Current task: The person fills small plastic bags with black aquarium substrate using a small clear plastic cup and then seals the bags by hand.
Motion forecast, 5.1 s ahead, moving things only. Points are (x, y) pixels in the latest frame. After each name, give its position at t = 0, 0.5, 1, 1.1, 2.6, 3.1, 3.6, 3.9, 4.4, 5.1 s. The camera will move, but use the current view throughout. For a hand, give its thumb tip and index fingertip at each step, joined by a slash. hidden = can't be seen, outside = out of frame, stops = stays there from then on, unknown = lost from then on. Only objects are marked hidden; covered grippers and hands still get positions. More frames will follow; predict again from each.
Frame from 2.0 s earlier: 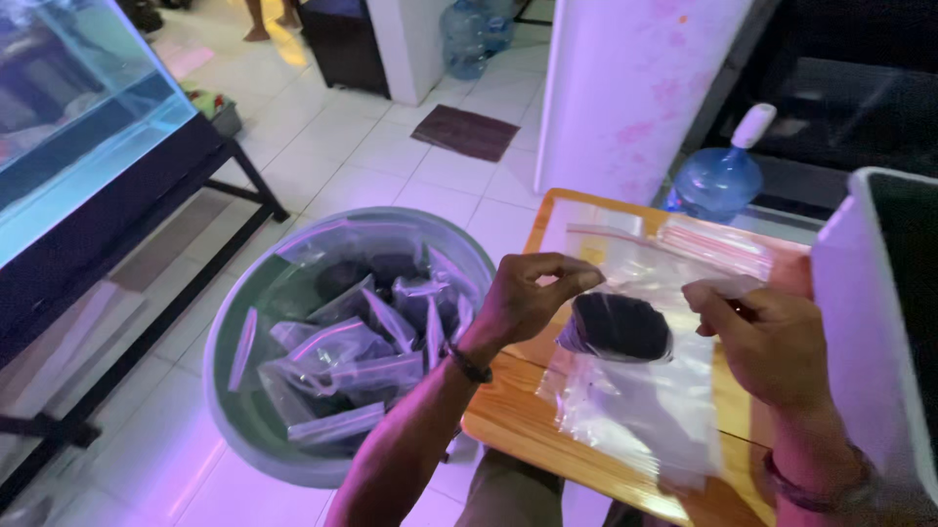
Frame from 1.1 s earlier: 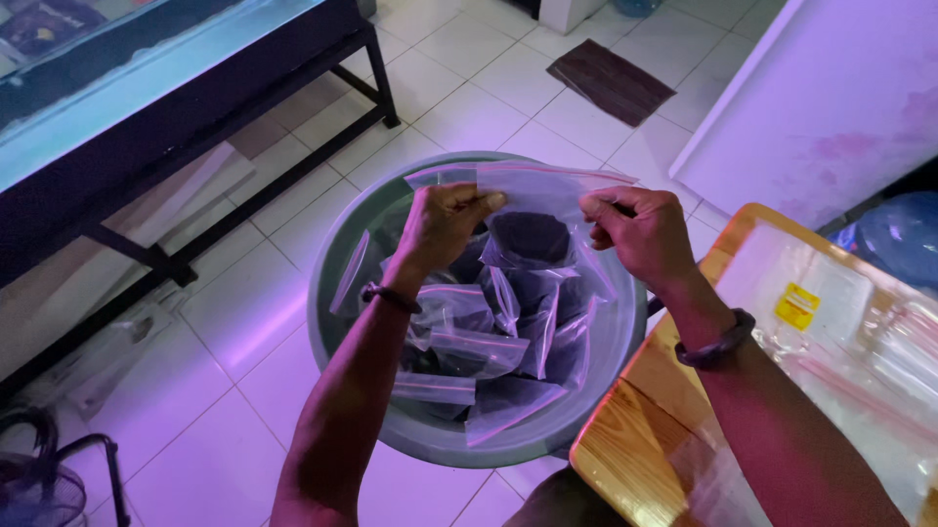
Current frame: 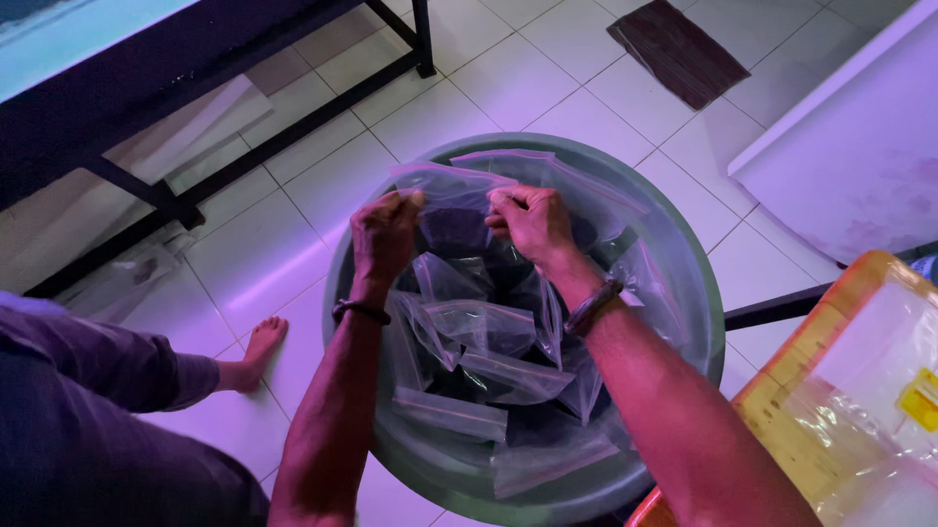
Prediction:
left hand: (433, 188)/(432, 209) (421, 197)/(421, 216) (421, 205)/(397, 188) (428, 204)/(395, 182) unknown
right hand: (488, 192)/(484, 192) (479, 207)/(472, 201) (531, 251)/(523, 240) (572, 265)/(562, 253) outside outside outside outside outside outside

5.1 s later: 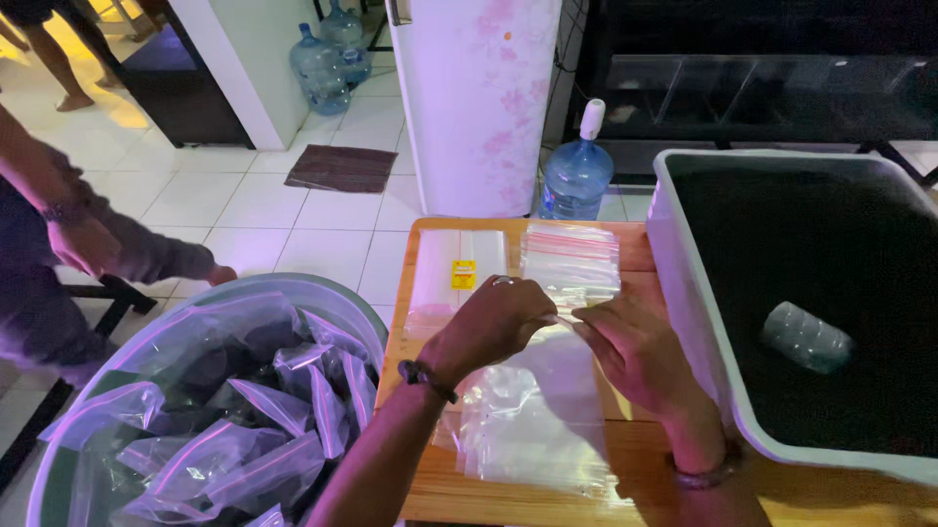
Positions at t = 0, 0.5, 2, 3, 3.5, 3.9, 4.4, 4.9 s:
clear zip bag with red strip: (539, 378) (568, 362) (656, 342) (751, 358) (765, 339) (777, 325) (769, 317) (764, 316)
small clear plastic cup: (806, 337) (806, 337) (806, 337) (806, 337) (787, 347) (797, 341) (790, 261) (856, 229)
left hand: (548, 326)/(550, 330) (575, 309)/(559, 278) (620, 360)/(625, 357) (719, 345)/(704, 335) (717, 332)/(716, 327) (720, 322)/(713, 327) (707, 321)/(701, 327) (701, 318)/(695, 318)
right hand: (575, 332)/(572, 322) (600, 352)/(593, 356) (695, 342)/(695, 338) (838, 323)/(831, 309) (789, 387)/(782, 335) (800, 387)/(785, 353) (778, 305)/(814, 247) (889, 246)/(870, 211)

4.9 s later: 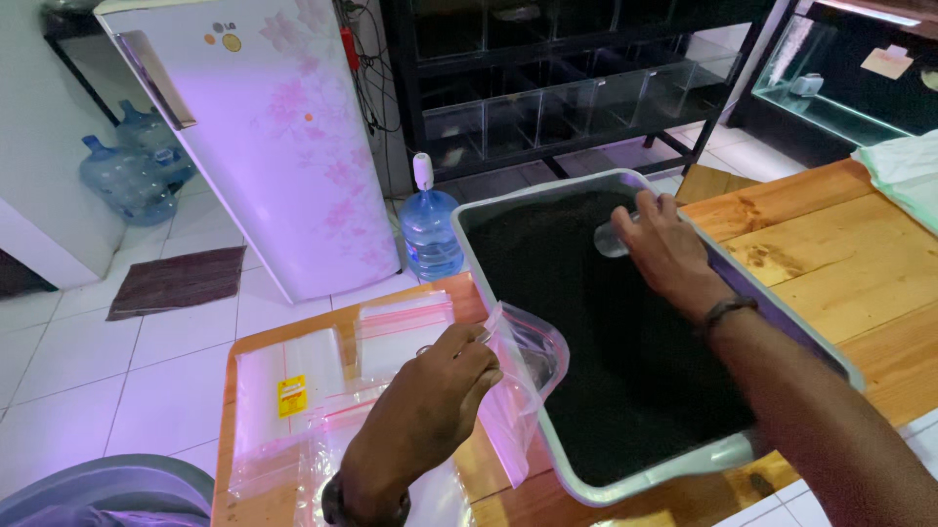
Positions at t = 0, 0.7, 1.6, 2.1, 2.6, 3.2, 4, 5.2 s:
small clear plastic cup: (619, 237) (573, 287) (552, 296) (569, 276) (601, 272) (581, 277) (559, 289) (599, 284)
left hand: (497, 382)/(493, 383) (507, 374)/(504, 380) (509, 347)/(507, 347) (517, 348)/(515, 351) (515, 354)/(515, 348) (517, 353)/(515, 353) (515, 353)/(513, 348) (514, 357)/(507, 360)
right hand: (642, 247)/(619, 222) (575, 330)/(562, 276) (583, 299)/(535, 287) (611, 295)/(568, 253) (611, 294)/(585, 262) (582, 315)/(569, 265) (603, 313)/(546, 266) (614, 307)/(588, 280)

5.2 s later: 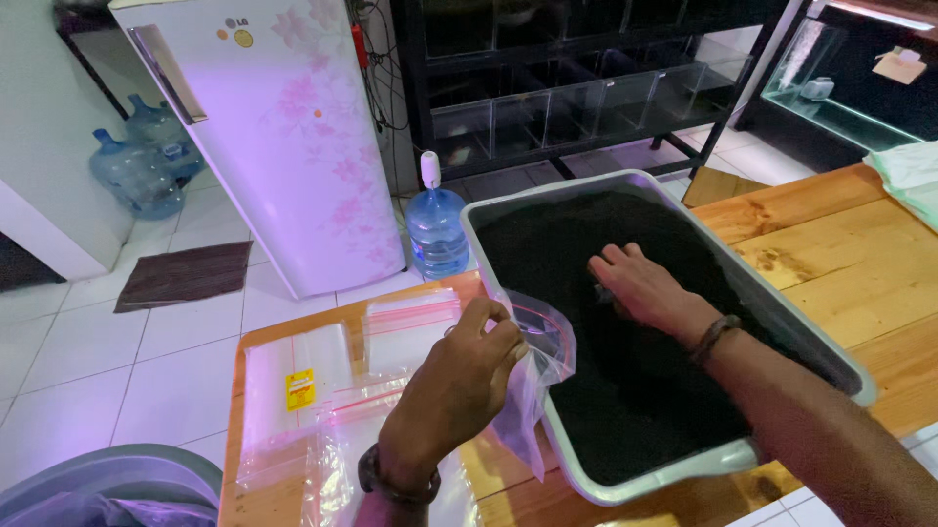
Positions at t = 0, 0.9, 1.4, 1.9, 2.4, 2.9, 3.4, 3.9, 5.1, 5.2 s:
small clear plastic cup: (607, 285) (593, 259) (558, 299) (563, 303) (622, 274) (594, 305) (600, 262) (555, 311) (609, 305) (609, 302)
right hand: (622, 308)/(596, 282) (612, 313)/(589, 252) (594, 321)/(546, 275) (598, 322)/(549, 279) (650, 296)/(622, 262) (591, 333)/(571, 302) (615, 315)/(598, 255) (608, 320)/(548, 288) (619, 336)/(588, 299) (612, 343)/(591, 295)

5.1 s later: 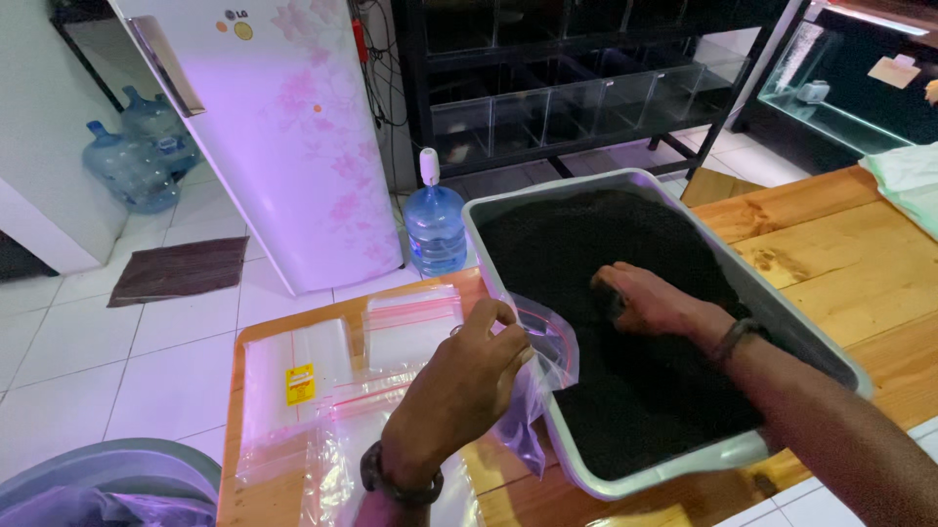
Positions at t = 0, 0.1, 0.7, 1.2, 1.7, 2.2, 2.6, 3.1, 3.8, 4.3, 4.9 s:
small clear plastic cup: (608, 300) (607, 297) (583, 283) (559, 301) (626, 307) (597, 322) (606, 270) (554, 312) (620, 291) (587, 321) (587, 275)
right hand: (618, 330)/(587, 294) (610, 337)/(590, 290) (615, 323)/(578, 257) (617, 296)/(551, 281) (663, 317)/(635, 304) (603, 366)/(573, 323) (623, 325)/(600, 265) (612, 317)/(548, 290) (646, 302)/(623, 285) (590, 359)/(563, 316) (613, 330)/(589, 259)

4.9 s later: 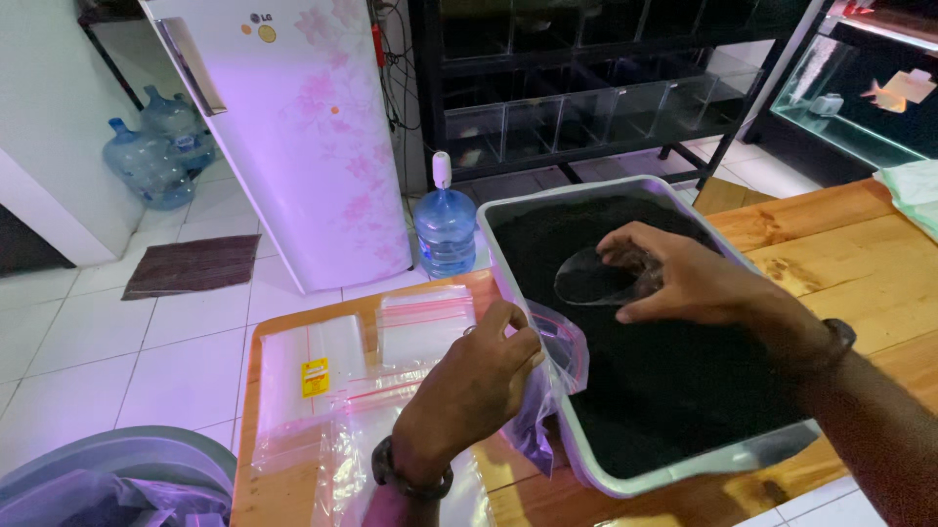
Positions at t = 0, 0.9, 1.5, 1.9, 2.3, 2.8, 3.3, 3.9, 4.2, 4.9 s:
small clear plastic cup: (599, 277) (634, 291) (608, 331) (615, 291) (587, 305) (601, 277) (616, 340) (602, 314) (597, 287) (592, 276)
right hand: (624, 331)/(602, 261) (670, 314)/(636, 278) (610, 367)/(588, 334) (626, 343)/(603, 286) (623, 342)/(574, 289) (640, 318)/(596, 251) (638, 354)/(602, 330) (621, 362)/(592, 307) (633, 327)/(590, 270) (635, 291)/(585, 256)

